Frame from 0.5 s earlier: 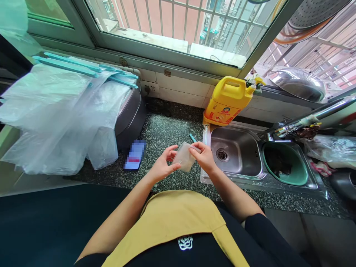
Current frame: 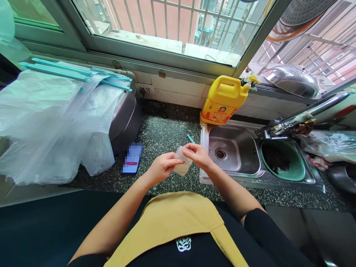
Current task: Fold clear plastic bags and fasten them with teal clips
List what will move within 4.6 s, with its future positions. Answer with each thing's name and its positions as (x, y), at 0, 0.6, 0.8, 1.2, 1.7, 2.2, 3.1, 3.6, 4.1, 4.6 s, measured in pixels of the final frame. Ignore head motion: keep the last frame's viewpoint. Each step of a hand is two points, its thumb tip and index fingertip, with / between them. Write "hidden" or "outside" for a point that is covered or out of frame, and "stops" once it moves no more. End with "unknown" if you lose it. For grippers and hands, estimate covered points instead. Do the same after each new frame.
folded clear plastic bag: (182, 162) (180, 162) (180, 159) (178, 167) (169, 161) (168, 157) (169, 161) (167, 161) (166, 159) (176, 159)
teal sealing clip: (191, 140) (191, 140) (191, 140) (191, 140) (193, 142) (179, 157) (177, 159) (177, 158) (177, 160) (183, 141)
left hand: (174, 163)/(184, 163) (181, 170)/(188, 165) (178, 162)/(184, 162) (175, 168)/(182, 168) (169, 162)/(172, 163) (169, 150)/(169, 160) (167, 150)/(166, 163) (164, 150)/(165, 162) (160, 150)/(164, 162) (178, 164)/(174, 170)
right hand: (181, 152)/(182, 153) (179, 151)/(181, 155) (183, 153)/(184, 151) (182, 156)/(183, 161) (196, 148)/(196, 147) (188, 160)/(185, 159) (188, 162)/(186, 161) (189, 160)/(188, 158) (192, 161)/(189, 163) (188, 152)/(185, 153)

